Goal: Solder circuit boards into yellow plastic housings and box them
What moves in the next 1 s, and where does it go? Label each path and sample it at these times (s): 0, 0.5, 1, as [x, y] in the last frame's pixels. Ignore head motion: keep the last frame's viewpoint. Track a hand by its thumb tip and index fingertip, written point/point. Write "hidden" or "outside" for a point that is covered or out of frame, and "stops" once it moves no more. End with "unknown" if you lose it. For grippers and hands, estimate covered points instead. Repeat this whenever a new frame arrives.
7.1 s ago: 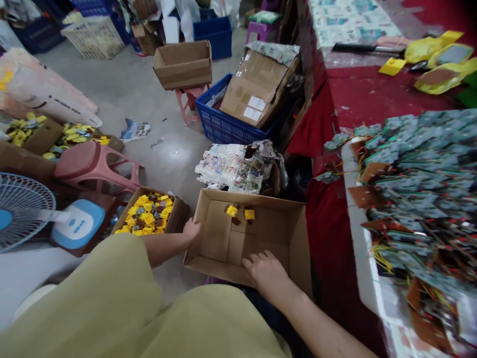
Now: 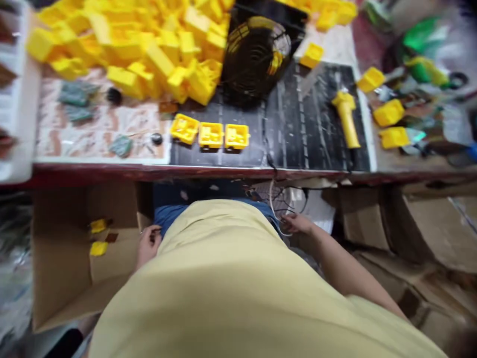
white power cable: [274, 207] [259, 199] [268, 202]
right hand: [277, 218]/[280, 223] [262, 226]/[265, 227] [266, 213]/[273, 227]

